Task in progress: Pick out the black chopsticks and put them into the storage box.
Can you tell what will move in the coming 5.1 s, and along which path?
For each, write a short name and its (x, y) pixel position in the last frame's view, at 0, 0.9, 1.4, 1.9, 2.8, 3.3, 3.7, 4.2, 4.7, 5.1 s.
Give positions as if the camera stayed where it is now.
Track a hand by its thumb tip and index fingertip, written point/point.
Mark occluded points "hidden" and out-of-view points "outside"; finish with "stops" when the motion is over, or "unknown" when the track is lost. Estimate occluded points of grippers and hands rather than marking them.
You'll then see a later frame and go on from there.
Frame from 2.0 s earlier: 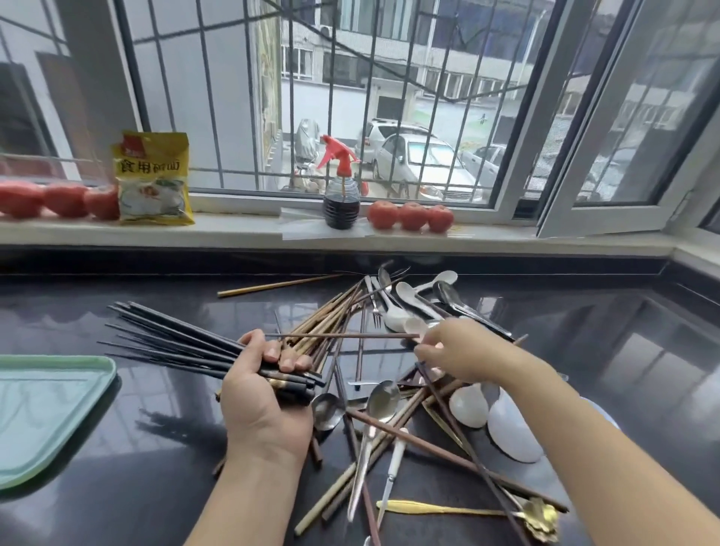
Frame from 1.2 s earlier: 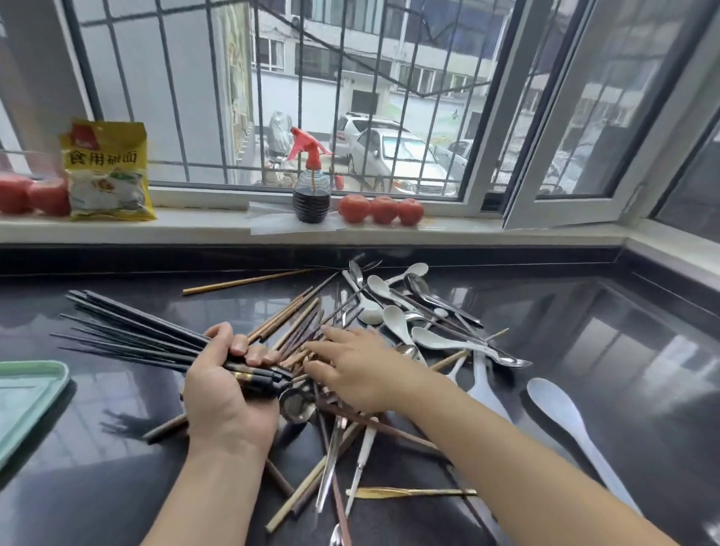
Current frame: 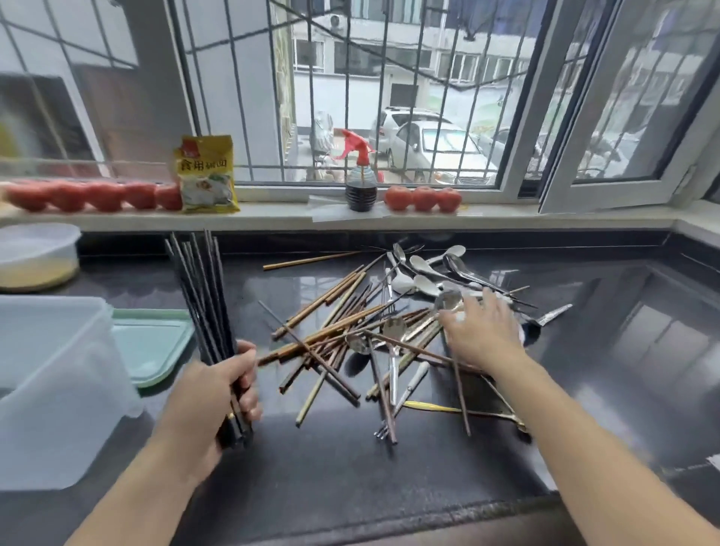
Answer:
bundle of black chopsticks: (212, 332) (155, 397) outside outside outside outside outside outside outside outside
translucent plastic storage box: (56, 388) (56, 388) (9, 390) hidden hidden hidden hidden hidden hidden hidden
left hand: (254, 352)/(253, 351) (193, 433)/(187, 431) outside outside outside outside outside outside outside outside
right hand: (440, 311)/(460, 296) (299, 338)/(305, 341) (83, 331)/(83, 319) outside outside outside outside outside outside outside

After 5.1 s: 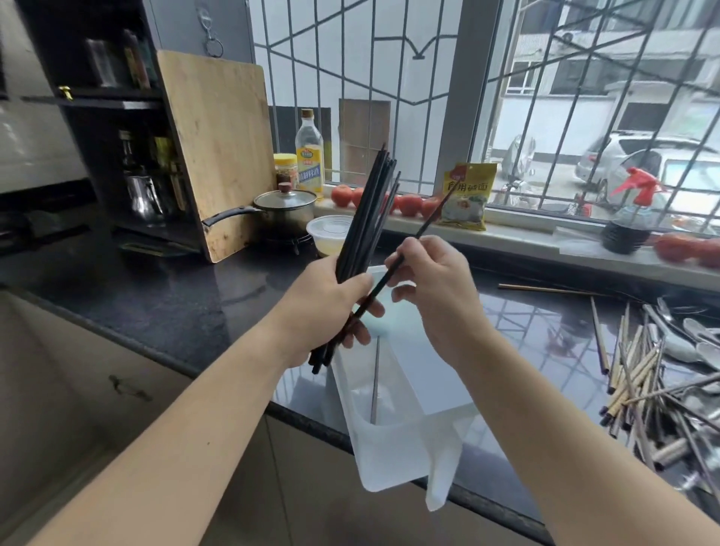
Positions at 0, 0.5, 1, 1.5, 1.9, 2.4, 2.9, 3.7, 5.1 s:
bundle of black chopsticks: (356, 259) (329, 267) (345, 275) (370, 270) (333, 276) (353, 273) (339, 273) (355, 271) (353, 277)
left hand: (370, 270)/(373, 274) (345, 272)/(345, 277) (367, 277)/(364, 286) (392, 279)/(388, 294) (356, 272)/(353, 281) (373, 283)/(373, 282) (362, 275)/(356, 285) (378, 276)/(374, 284) (366, 283)/(365, 280)
right hand: (408, 247)/(397, 259) (422, 284)/(429, 309) (407, 303)/(397, 300) (389, 265)/(384, 285) (406, 300)/(408, 305) (394, 277)/(386, 298) (489, 231)/(474, 243) (395, 273)/(383, 284) (416, 305)/(396, 300)

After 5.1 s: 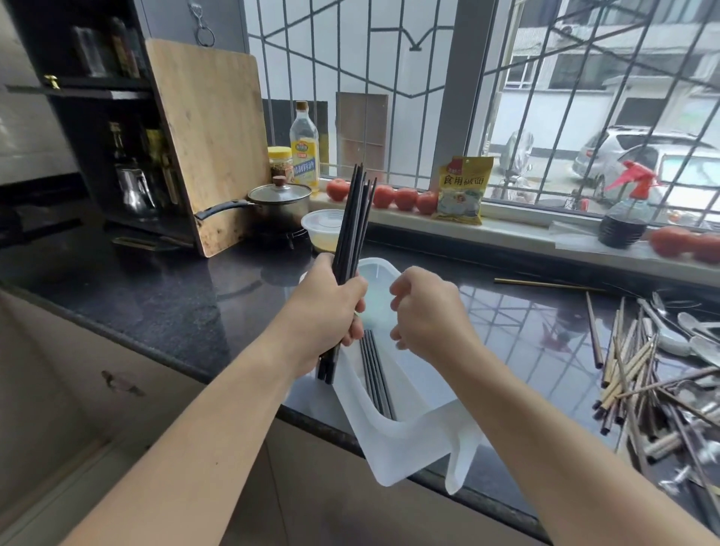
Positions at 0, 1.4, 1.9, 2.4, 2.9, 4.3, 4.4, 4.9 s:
bundle of black chopsticks: (345, 270) (343, 275) (353, 271) (340, 272) (343, 276) (334, 276) (333, 276) (306, 215)
left hand: (359, 277)/(358, 273) (357, 278)/(347, 279) (379, 272)/(384, 277) (356, 266)/(354, 279) (359, 279)/(367, 278) (345, 278)/(347, 283) (345, 279)/(349, 283) (331, 200)/(343, 201)
right hand: (410, 299)/(390, 294) (396, 347)/(392, 343) (389, 263)/(386, 283) (391, 329)/(396, 347) (391, 274)/(378, 289) (397, 323)/(393, 332) (400, 293)/(387, 302) (424, 222)/(381, 244)

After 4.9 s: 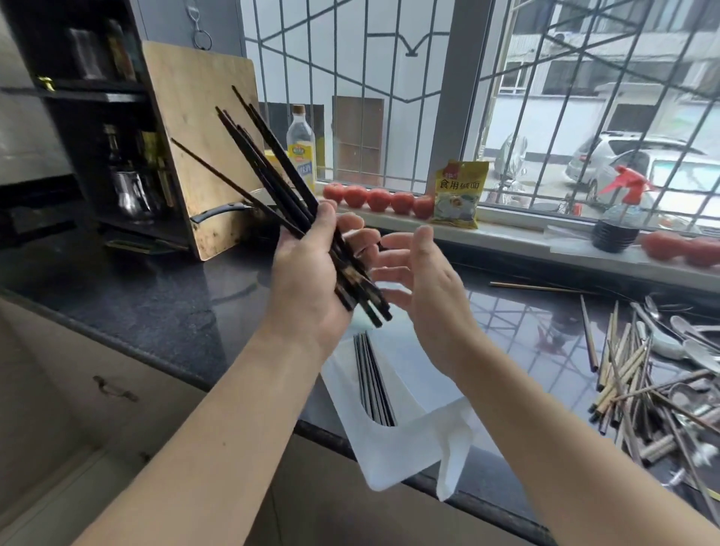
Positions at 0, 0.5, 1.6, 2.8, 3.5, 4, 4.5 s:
bundle of black chopsticks: (304, 220) (364, 244) (363, 245) (357, 245) (338, 236) (353, 246) (332, 238)
left hand: (329, 205)/(340, 206) (384, 260)/(388, 275) (377, 269)/(381, 265) (373, 272)/(378, 278) (346, 254)/(350, 274) (364, 267)/(368, 272) (346, 256)/(349, 267)
right hand: (422, 227)/(378, 248) (375, 224)/(355, 252) (389, 257)/(373, 270) (390, 253)/(374, 266) (379, 343)/(383, 356) (394, 288)/(381, 283) (446, 236)/(430, 250)

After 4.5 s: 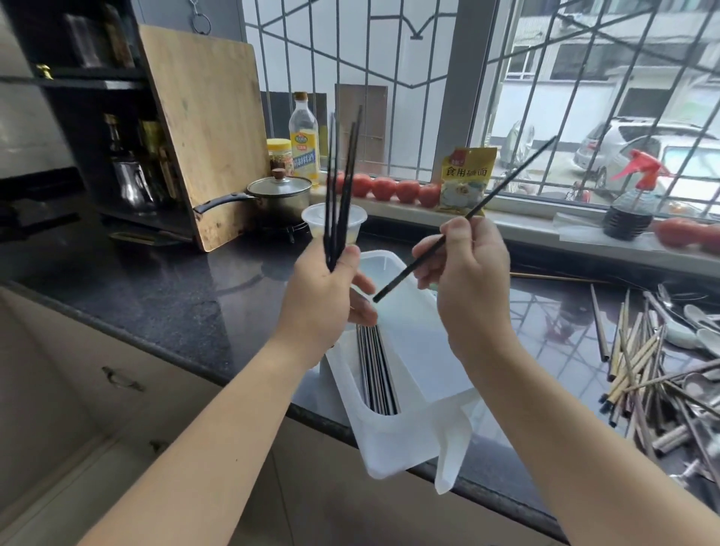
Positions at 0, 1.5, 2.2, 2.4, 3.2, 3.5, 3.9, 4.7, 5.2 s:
bundle of black chopsticks: (336, 225) (324, 237) (347, 241) (379, 242) (339, 242) (339, 245) (359, 260) (344, 257) (336, 242)
left hand: (351, 244)/(355, 256) (332, 247)/(350, 259) (351, 253)/(366, 270) (381, 261)/(396, 283) (347, 260)/(362, 280) (347, 264)/(364, 283) (364, 261)/(386, 292) (357, 247)/(379, 268) (351, 237)/(380, 251)
right hand: (455, 222)/(439, 237) (420, 237)/(414, 248) (385, 305)/(387, 319) (385, 245)/(376, 270) (381, 337)/(395, 351) (395, 282)/(378, 271) (414, 238)/(407, 253) (384, 249)/(377, 265) (343, 293)/(345, 230)

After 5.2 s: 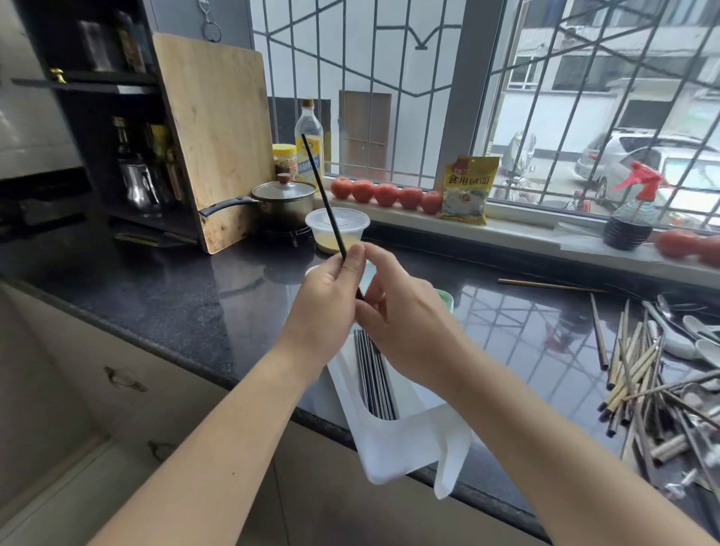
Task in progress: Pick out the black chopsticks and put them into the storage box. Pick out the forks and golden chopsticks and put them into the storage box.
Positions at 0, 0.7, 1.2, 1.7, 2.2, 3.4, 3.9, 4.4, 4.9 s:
bundle of black chopsticks: (342, 248) (375, 367) (375, 367) hidden hidden hidden hidden hidden hidden
silver metal spoon: hidden hidden hidden hidden outside outside (588, 369) stops
white-handled fork: hidden hidden hidden hidden (704, 479) (704, 479) (701, 475) (707, 482) outside
left hand: (358, 244)/(386, 258) (343, 251)/(361, 274) (369, 260)/(375, 290) (450, 269)/(451, 282) (631, 425)/(634, 434) (594, 430)/(606, 433) (701, 531)/outside (660, 472)/(657, 451) (643, 450)/(646, 438)
right hand: (349, 298)/(353, 237) (375, 387)/(378, 399) (449, 255)/(434, 265) (606, 363)/(588, 375) outside outside outside/(712, 436) outside outside

